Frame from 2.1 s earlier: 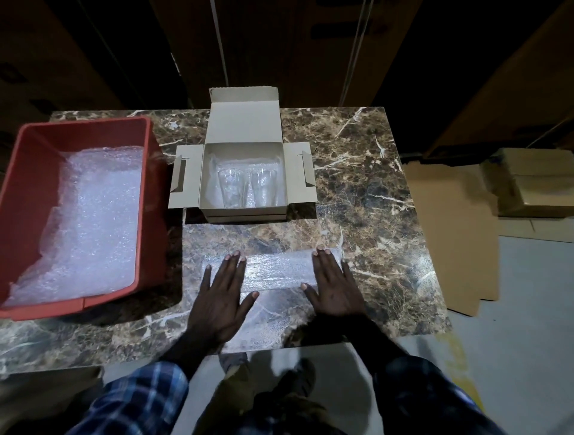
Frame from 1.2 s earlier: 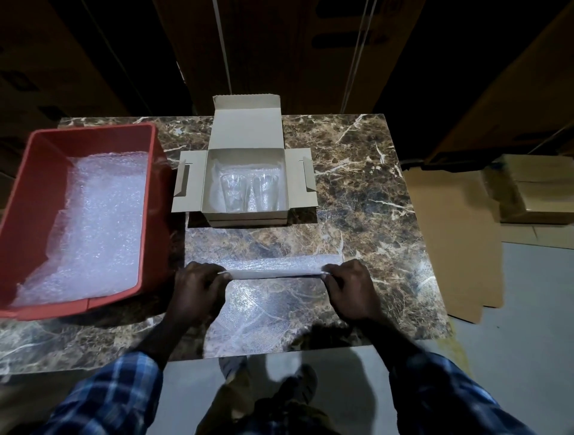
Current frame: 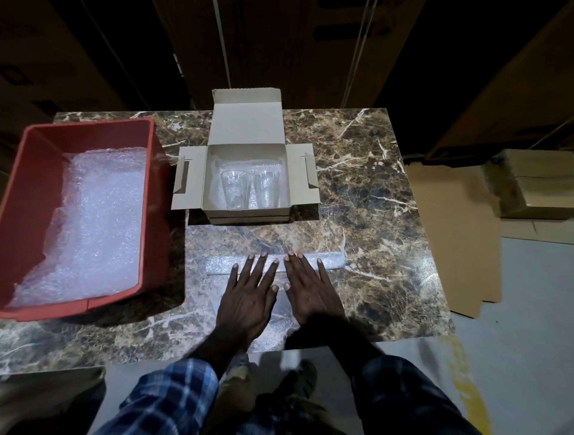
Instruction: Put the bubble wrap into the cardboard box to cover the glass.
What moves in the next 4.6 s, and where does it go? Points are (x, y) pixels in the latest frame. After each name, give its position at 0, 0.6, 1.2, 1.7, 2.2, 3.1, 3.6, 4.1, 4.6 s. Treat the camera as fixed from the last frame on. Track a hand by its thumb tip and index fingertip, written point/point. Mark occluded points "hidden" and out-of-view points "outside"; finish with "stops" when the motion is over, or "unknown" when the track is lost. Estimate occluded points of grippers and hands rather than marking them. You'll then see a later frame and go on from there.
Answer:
folded bubble wrap strip: (275, 263) (277, 262) (278, 261) (270, 262) (263, 261) (242, 261) stops
left hand: (272, 286)/(272, 260) (274, 293)/(263, 261) (279, 292)/(269, 262) (278, 293)/(272, 263) (261, 280)/(261, 257) (216, 259)/(212, 267) (209, 267)/(205, 269) (237, 277)/(241, 264) (221, 275)/(220, 269)
right hand: (288, 286)/(289, 262) (338, 261)/(342, 259) (334, 255)/(342, 256) (294, 262)/(301, 270) (284, 261)/(291, 254) (273, 267)/(275, 258) (268, 268)/(271, 263) (266, 268)/(262, 254) (264, 258)/(273, 252)

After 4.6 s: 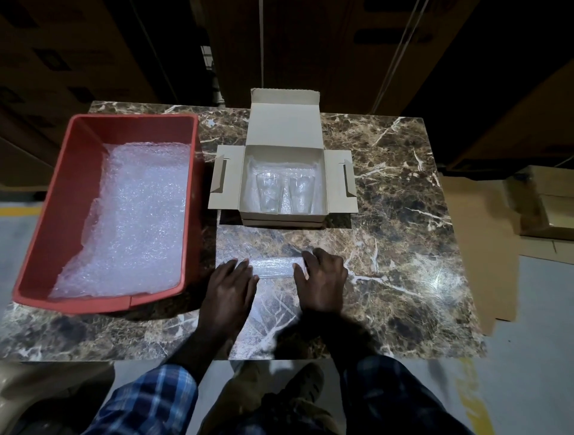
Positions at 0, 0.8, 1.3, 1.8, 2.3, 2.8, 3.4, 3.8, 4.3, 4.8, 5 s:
folded bubble wrap strip: (276, 266) (277, 266) (284, 273) (289, 279) (287, 276) (290, 274) (291, 273) (286, 271) (286, 269) (290, 267) (291, 264)
left hand: (253, 278)/(250, 271) (256, 280)/(253, 270) (269, 283)/(265, 274) (281, 287)/(272, 285) (264, 280)/(260, 268) (279, 299)/(272, 290) (277, 288)/(274, 280) (262, 273)/(260, 280) (262, 269)/(259, 272) (278, 278)/(276, 269) (274, 271)/(271, 269)
right hand: (297, 264)/(304, 258) (301, 263)/(305, 257) (311, 272)/(309, 265) (312, 282)/(305, 273) (322, 271)/(316, 268) (318, 283)/(315, 274) (311, 279)/(309, 269) (311, 262)/(313, 267) (309, 259)/(321, 257) (309, 269)/(307, 263) (315, 268)/(315, 263)

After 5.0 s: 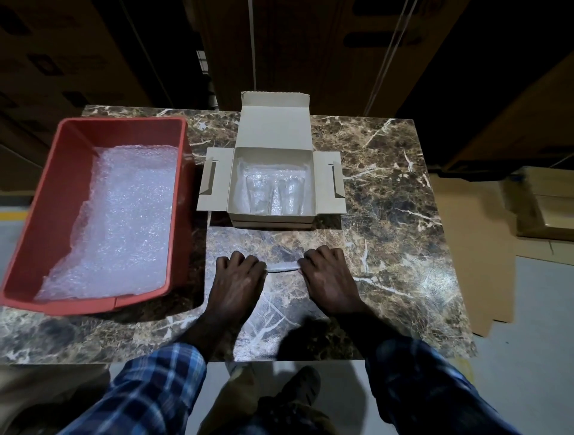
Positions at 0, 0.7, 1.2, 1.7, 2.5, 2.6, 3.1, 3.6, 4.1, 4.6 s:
folded bubble wrap strip: (281, 265) (297, 191) (309, 181) stops
left hand: (263, 272)/(261, 270) (268, 164)/(282, 161) (305, 158)/(312, 157) (298, 160)/(301, 167) (295, 161)/(302, 167) (299, 163)/(303, 167) (302, 161)/(305, 166) (284, 164)/(310, 174) (279, 195)/(304, 180) (272, 197)/(305, 179)
right hand: (305, 269)/(305, 264) (317, 216)/(319, 219) (309, 205)/(314, 211) (305, 195)/(306, 191) (297, 198)/(300, 195) (299, 197)/(299, 194) (302, 195)/(308, 184) (302, 192)/(308, 189) (302, 195)/(306, 185) (306, 196)/(306, 187)

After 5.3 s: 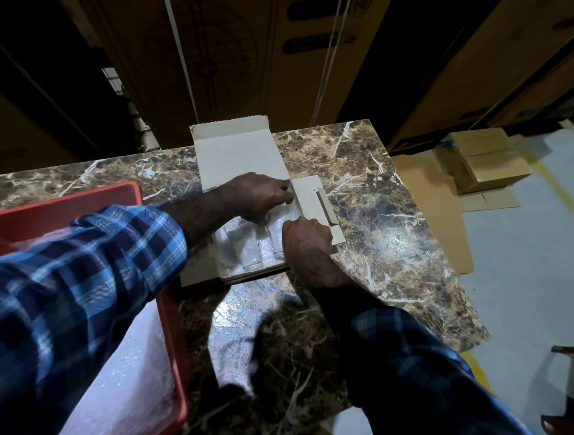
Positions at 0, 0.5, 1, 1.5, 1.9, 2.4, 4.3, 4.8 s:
folded bubble wrap strip: (292, 213) (292, 215) (291, 213) (294, 214) (293, 214) (290, 225) stops
left hand: (262, 221)/(284, 199) (272, 237)/(270, 214) (273, 240)/(279, 204) (289, 230)/(287, 193) (297, 222)/(284, 197) (284, 208)/(274, 195) unknown
right hand: (295, 230)/(292, 221) (294, 233)/(292, 223) (300, 223)/(302, 217) (302, 227)/(303, 221) (302, 232)/(300, 223) (309, 238)/(305, 236) unknown

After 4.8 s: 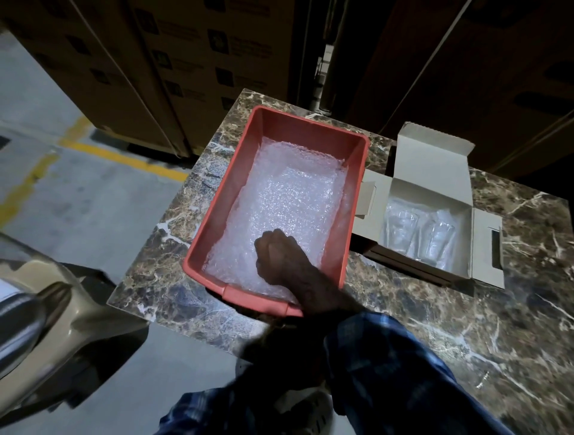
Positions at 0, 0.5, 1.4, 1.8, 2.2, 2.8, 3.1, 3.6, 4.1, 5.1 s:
clear bubble wrap sheet: hidden hidden (545, 315) (542, 335) (455, 361) (465, 330) (490, 333) (442, 333) (431, 335) (438, 335)

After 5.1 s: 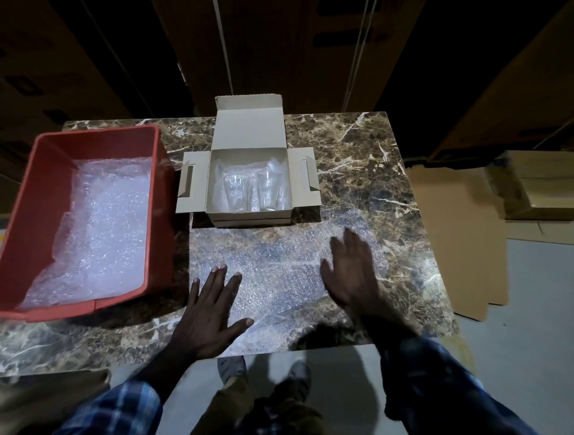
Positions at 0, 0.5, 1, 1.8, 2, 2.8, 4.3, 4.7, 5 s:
clear bubble wrap sheet: (289, 266) (290, 264) (292, 265) (331, 261) (332, 257) (342, 259) (321, 255) (282, 287) (281, 284)
left hand: (249, 318)/(237, 273) (241, 325)/(243, 293) (201, 287)/(207, 276) (319, 286)/(309, 253) (310, 280)/(307, 257) (325, 292)/(315, 261) (277, 284)/(284, 272) (251, 313)/(245, 316) (260, 294)/(246, 301)
right hand: (323, 259)/(335, 239) (281, 299)/(278, 296) (297, 297)/(303, 276) (316, 247)/(319, 263) (342, 242)/(344, 249) (384, 247)/(387, 226) (310, 299)/(302, 296) (299, 325)/(299, 312) (308, 295)/(320, 308)

